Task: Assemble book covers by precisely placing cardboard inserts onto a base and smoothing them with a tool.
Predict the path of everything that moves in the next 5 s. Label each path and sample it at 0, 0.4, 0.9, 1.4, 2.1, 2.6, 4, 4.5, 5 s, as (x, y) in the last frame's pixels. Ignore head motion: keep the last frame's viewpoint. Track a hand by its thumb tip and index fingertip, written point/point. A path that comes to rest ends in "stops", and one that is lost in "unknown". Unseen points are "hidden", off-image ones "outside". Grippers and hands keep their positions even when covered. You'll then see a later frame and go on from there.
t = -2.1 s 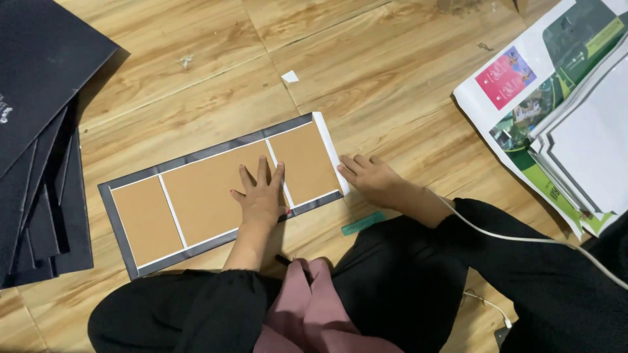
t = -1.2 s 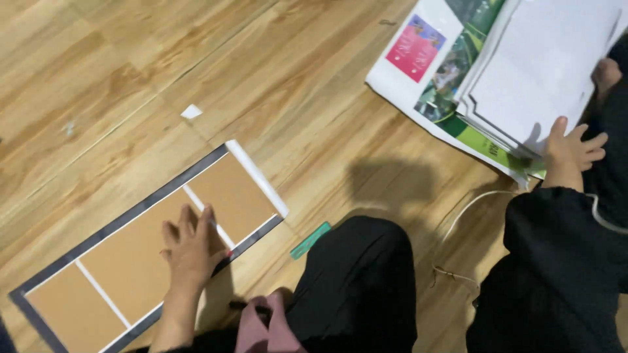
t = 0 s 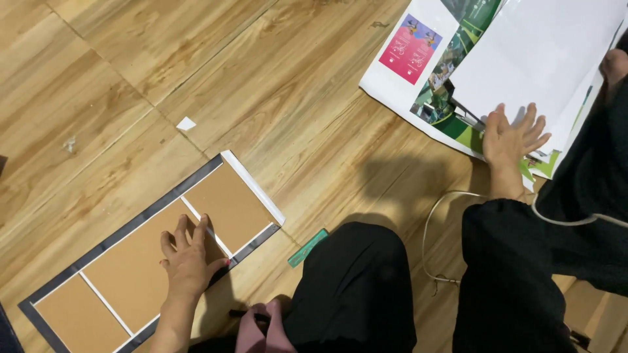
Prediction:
navy book cover with cardboard inserts: (157, 255) (150, 264) (151, 269) (144, 283) (139, 280) (145, 275) (135, 279) stops
green smoothing tool: (308, 248) (308, 248) (308, 248) (310, 246) (274, 168) (262, 158) (266, 227) (208, 164) (208, 177)
left hand: (227, 261)/(204, 215) (223, 262)/(201, 217) (220, 263)/(202, 219) (208, 277)/(185, 240) (228, 203)/(248, 183) (233, 191)/(242, 185) (202, 222)/(223, 197) stops
right hand: (281, 317)/(278, 309) (293, 155)/(287, 128) (281, 242)/(259, 202) (314, 259)/(304, 237) (271, 172)/(272, 164) (261, 160)/(265, 152) (264, 229)/(260, 218) (213, 171)/(207, 163) (213, 180)/(208, 174)

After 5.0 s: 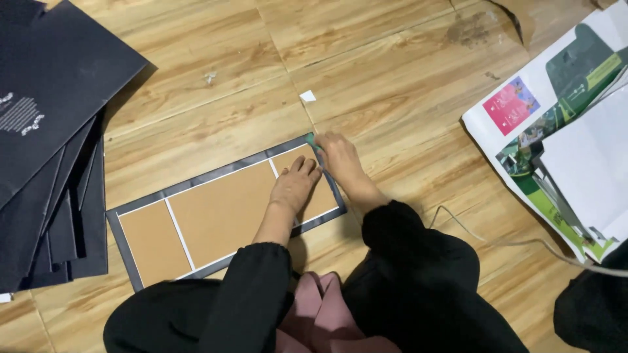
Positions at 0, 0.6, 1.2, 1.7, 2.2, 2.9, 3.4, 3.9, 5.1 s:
navy book cover with cardboard inserts: (228, 209) (225, 209) (227, 208) (227, 210) (227, 215) (262, 199) (267, 171) stops
green smoothing tool: (315, 145) (346, 221) (318, 155) (318, 150) (350, 222) (356, 187) (334, 210) (305, 176) (307, 189)
left hand: (300, 181)/(319, 169) (301, 195)/(291, 164) (300, 228)/(274, 191) (298, 229)/(274, 191) (304, 241)/(278, 198) (273, 239)/(306, 220) (301, 236)/(279, 201) stops
right hand: (319, 150)/(317, 143) (342, 220)/(343, 207) (321, 161)/(314, 148) (319, 158)/(313, 141) (348, 229)/(342, 208) (352, 200)/(358, 186) (335, 218)/(329, 204) (309, 184)/(302, 172) (308, 196)/(305, 182)

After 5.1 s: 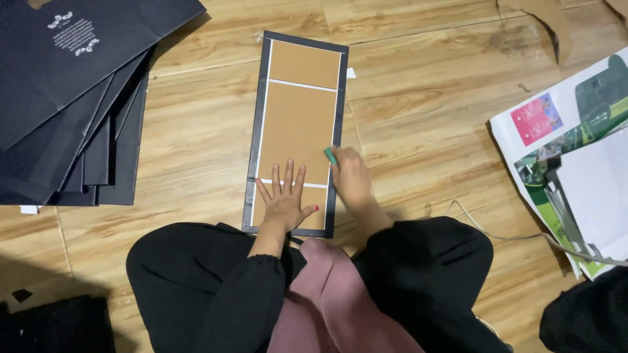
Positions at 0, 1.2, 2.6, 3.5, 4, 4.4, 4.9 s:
navy book cover with cardboard inserts: (297, 133) (295, 127) (297, 144) (296, 137) (297, 142) (313, 124) (290, 127)
green smoothing tool: (333, 159) (344, 77) (328, 227) (339, 219) (337, 221) (352, 202) (359, 184)
left hand: (318, 205)/(302, 167) (315, 203)/(302, 163) (276, 201)/(254, 179) (254, 192)/(244, 174) (256, 200)/(243, 176) (259, 157)/(251, 123) (301, 184)/(287, 153)
right hand: (332, 166)/(332, 152) (343, 85)/(349, 73) (330, 235)/(329, 219) (340, 228)/(337, 207) (338, 233)/(337, 209) (348, 210)/(365, 185) (358, 184)/(366, 170)

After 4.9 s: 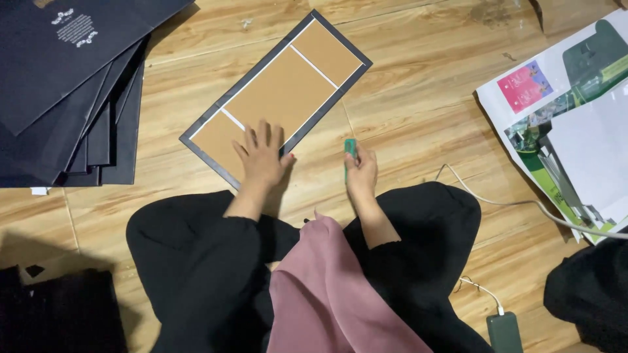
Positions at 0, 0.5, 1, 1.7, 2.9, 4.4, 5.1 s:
navy book cover with cardboard inserts: (279, 102) (273, 108) (273, 110) (273, 112) (273, 113) (277, 109) (304, 116)
green smoothing tool: (350, 156) (290, 158) (290, 165) (276, 177) (317, 133) hidden (412, 161)
left hand: (293, 157)/(278, 128) (283, 174)/(276, 153) (279, 172)/(257, 146) (287, 185)/(256, 144) (292, 194)/(257, 143) (215, 168)/(192, 166) (199, 149)/(195, 144)
right hand: (349, 156)/(356, 142) (289, 161)/(287, 149) (295, 164)/(294, 155) (284, 177)/(281, 169) (314, 132)/(318, 121) (359, 62)/(368, 54) (401, 106)/(407, 90)

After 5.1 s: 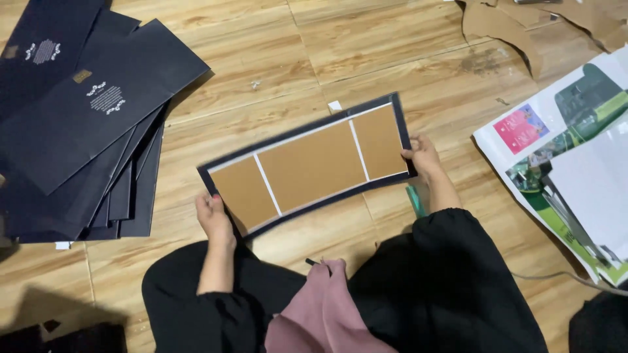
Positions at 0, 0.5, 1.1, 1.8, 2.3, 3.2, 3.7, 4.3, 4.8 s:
navy book cover with cardboard inserts: (310, 165) (300, 103) (289, 146) (284, 149) (285, 150) (288, 151) (298, 173) (296, 165) (294, 165)
green smoothing tool: (416, 202) (416, 202) (398, 202) (345, 193) (328, 195) (346, 195) (335, 210) (332, 127) (332, 129)
left hand: (213, 198)/(209, 194) (237, 46)/(220, 21) (295, 223)/(283, 196) (305, 222)/(291, 194) (305, 221)/(291, 193) (307, 223)/(293, 195) (302, 239)/(293, 209) (323, 239)/(300, 198) (321, 241)/(299, 198)
right hand: (401, 152)/(406, 137) (340, 208)/(344, 205) (400, 193)/(410, 185) (342, 198)/(348, 185) (333, 201)/(328, 189) (343, 202)/(347, 186) (334, 213)/(331, 199) (335, 135)/(335, 126) (332, 135)/(334, 127)

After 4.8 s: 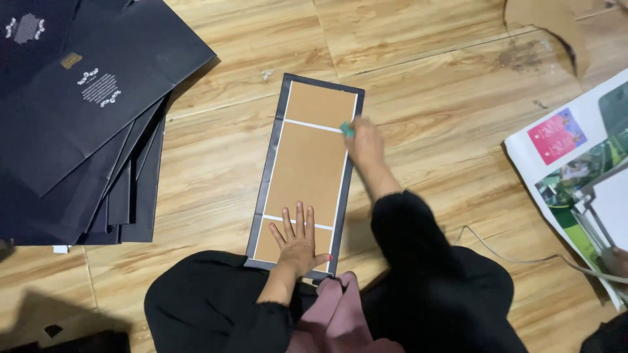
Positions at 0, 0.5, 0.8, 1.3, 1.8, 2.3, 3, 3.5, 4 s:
navy book cover with cardboard inserts: (306, 172) (307, 184) (306, 185) (328, 157) (318, 166) (317, 160) (320, 160) (318, 156) (314, 166)
green smoothing tool: (349, 132) (331, 259) (331, 267) (369, 252) (373, 231) (380, 207) (407, 192) (419, 213) (419, 213)
left hand: (332, 256)/(310, 209) (313, 251)/(282, 209) (269, 227)/(244, 214) (315, 175)/(312, 174) (262, 239)/(235, 218) (251, 218)/(229, 197) (315, 237)/(296, 207) (250, 195)/(225, 161) (242, 205)/(226, 182)
right hand: (348, 138)/(352, 129) (333, 263)/(334, 251) (335, 272)/(335, 260) (365, 243)/(388, 225) (370, 223)/(383, 213) (374, 204)/(383, 190) (397, 191)/(412, 187) (342, 204)/(358, 175) (331, 211)/(351, 177)

